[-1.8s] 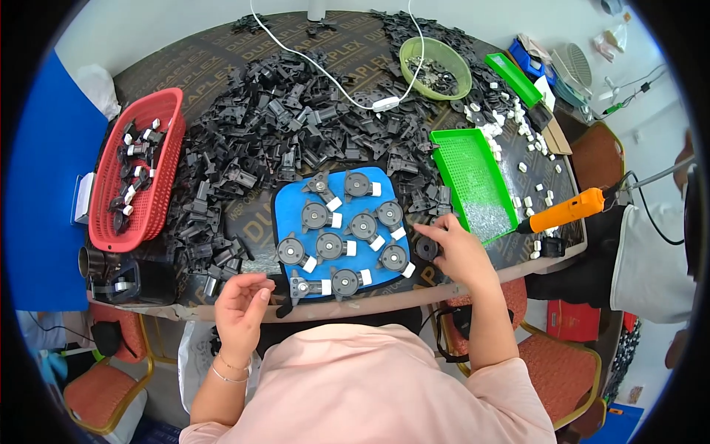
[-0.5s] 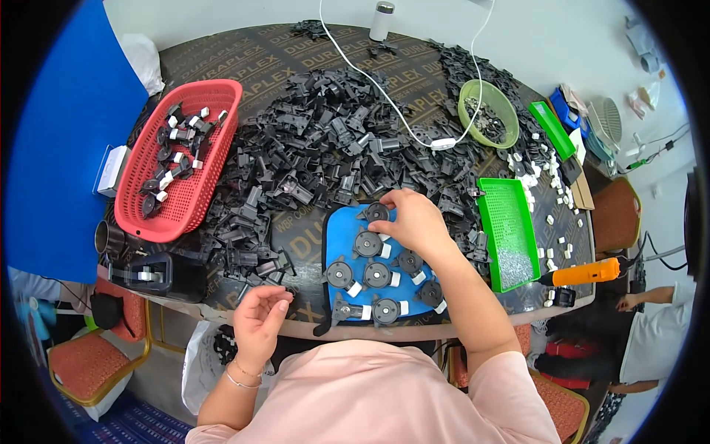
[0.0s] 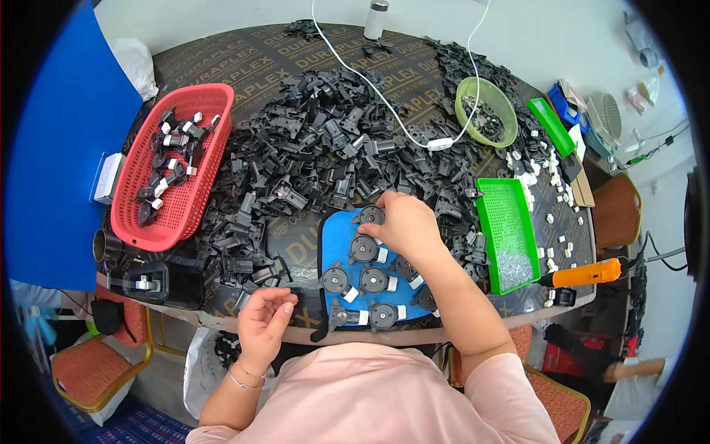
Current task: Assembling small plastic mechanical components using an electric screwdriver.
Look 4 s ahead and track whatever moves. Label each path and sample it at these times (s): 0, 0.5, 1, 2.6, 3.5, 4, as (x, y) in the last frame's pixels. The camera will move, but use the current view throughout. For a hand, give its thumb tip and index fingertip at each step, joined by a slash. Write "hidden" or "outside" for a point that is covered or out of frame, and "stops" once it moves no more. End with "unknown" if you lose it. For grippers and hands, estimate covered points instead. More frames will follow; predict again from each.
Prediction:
black round plastic disc cover: hidden (472, 274) (466, 277) (341, 318) stops
green perforated tray of screws: (508, 234) (508, 234) (508, 234) (508, 234) (508, 234) (507, 252)
right hand: (367, 230)/(385, 207) (448, 239)/(460, 215) (458, 295)/(465, 286) (346, 332)/(345, 302) (495, 303)/(501, 291) (484, 304)/(489, 301)

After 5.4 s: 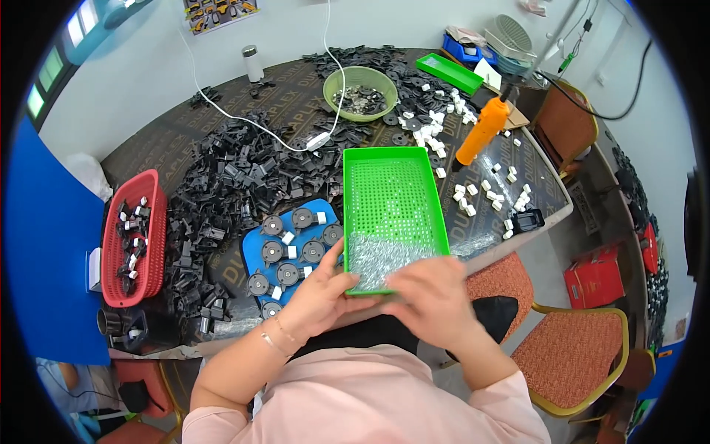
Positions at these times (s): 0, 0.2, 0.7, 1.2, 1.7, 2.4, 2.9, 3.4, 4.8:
green perforated tray of screws: (393, 219) (388, 242) (354, 238) (342, 262) (333, 274) (313, 269) (309, 257) (298, 251) (278, 273)
left hand: (356, 277)/(349, 238) (334, 289)/(342, 251) (306, 274)/(297, 247) (283, 295)/(277, 245) (279, 320)/(274, 259) (266, 324)/(261, 259) (262, 319)/(251, 261) (259, 315)/(243, 256) (226, 325)/(218, 265)
right hand: (402, 299)/(397, 279) (454, 241)/(455, 208) (402, 248)/(414, 218) (300, 284)/(279, 255) (331, 281)/(299, 258) (332, 308)/(301, 250) (303, 359)/(271, 285) (290, 280)/(294, 202) (371, 235)/(376, 201)

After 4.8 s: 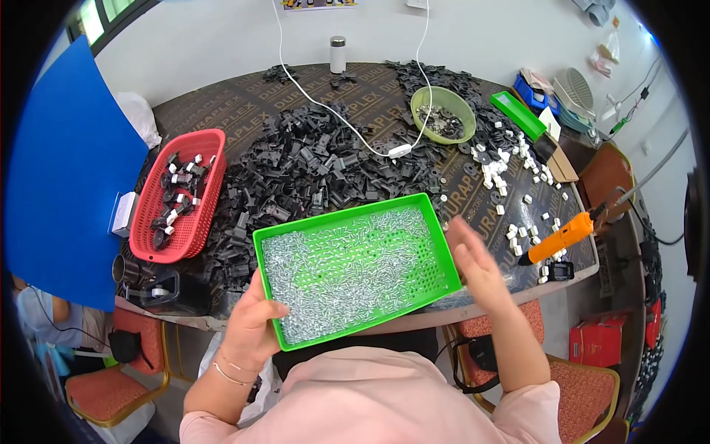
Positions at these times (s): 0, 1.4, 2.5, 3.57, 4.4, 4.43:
green perforated tray of screws: (357, 270) (381, 267) (460, 273) (468, 239) stops
orange electric screwdriver: (560, 239) (560, 239) (560, 239) (560, 239) (526, 223) (526, 226)
left hand: (288, 312)/(291, 248) (300, 253)/(295, 216) (434, 323)/(415, 270) (416, 319)/(416, 298) (398, 263)/(392, 242) (398, 263)/(392, 242)
right hand: (447, 253)/(451, 222) (461, 276)/(449, 256) (501, 243)/(491, 237) (502, 193)/(526, 178) (508, 224)/(509, 205) (502, 226)/(506, 208)

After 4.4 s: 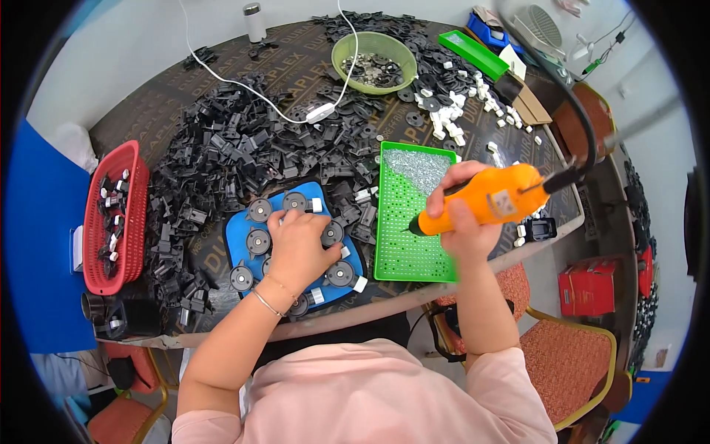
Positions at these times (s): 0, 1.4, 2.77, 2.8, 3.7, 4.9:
orange electric screwdriver: (484, 200) (404, 203) (460, 205) (460, 205) (426, 260) (448, 237)
left hand: (337, 247)/(326, 224) (339, 249)/(332, 223) (335, 248)/(330, 221) (335, 248)/(330, 221) (337, 289)/(344, 267) (337, 291)/(345, 267)
right hand: (452, 199)/(457, 172) (339, 213)/(351, 191) (418, 203)/(429, 190) (417, 203)/(428, 190) (347, 281)/(361, 253) (395, 249)/(404, 233)

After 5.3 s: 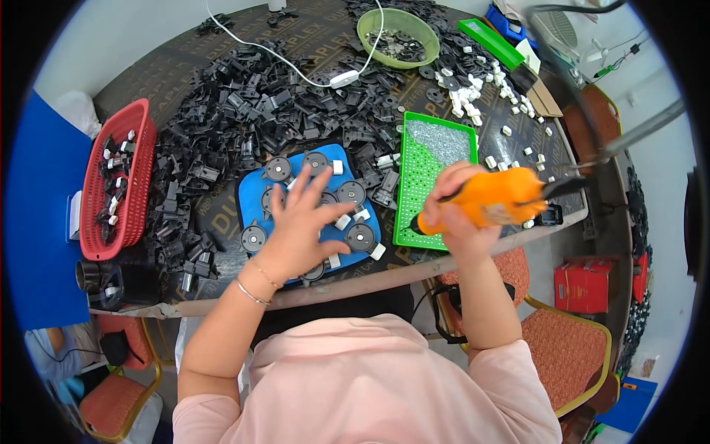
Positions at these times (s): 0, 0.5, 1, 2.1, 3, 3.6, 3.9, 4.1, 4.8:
orange electric screwdriver: (483, 202) (397, 167) (381, 167) (477, 181) (381, 104) (387, 95) (392, 93) (395, 92) (385, 101)
left hand: (340, 253)/(350, 216) (327, 223)/(324, 193) (327, 221)/(326, 194) (322, 227)/(324, 196) (321, 185)/(320, 160) (323, 184)/(321, 160) (326, 178)/(323, 167) (322, 174)/(321, 170) (320, 174)/(316, 171)
right hand: (436, 206)/(444, 190) (336, 186)/(346, 160) (321, 187)/(331, 167) (439, 179)/(448, 165) (328, 116)/(339, 97) (338, 104)/(347, 86) (346, 101)/(354, 81) (346, 100)/(355, 81) (331, 110)/(342, 90)

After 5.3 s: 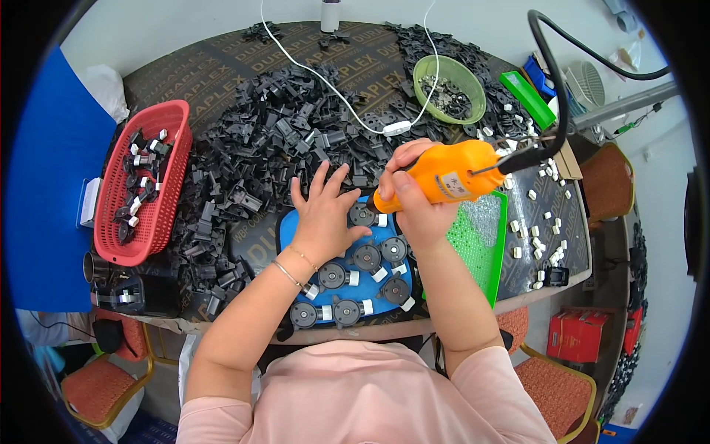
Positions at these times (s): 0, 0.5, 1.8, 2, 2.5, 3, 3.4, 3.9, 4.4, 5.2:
orange electric screwdriver: (440, 176) (420, 168) (457, 186) (465, 190) (442, 179) (424, 174) (439, 188) (442, 183) (467, 195) (438, 258)
left hand: (362, 231)/(361, 198) (362, 232)/(362, 206) (360, 220)/(355, 219) (364, 222)/(359, 217) (363, 233)/(363, 205) (363, 232)/(363, 208) unknown
right hand: (391, 175)/(404, 159) (373, 170)/(385, 153) unknown

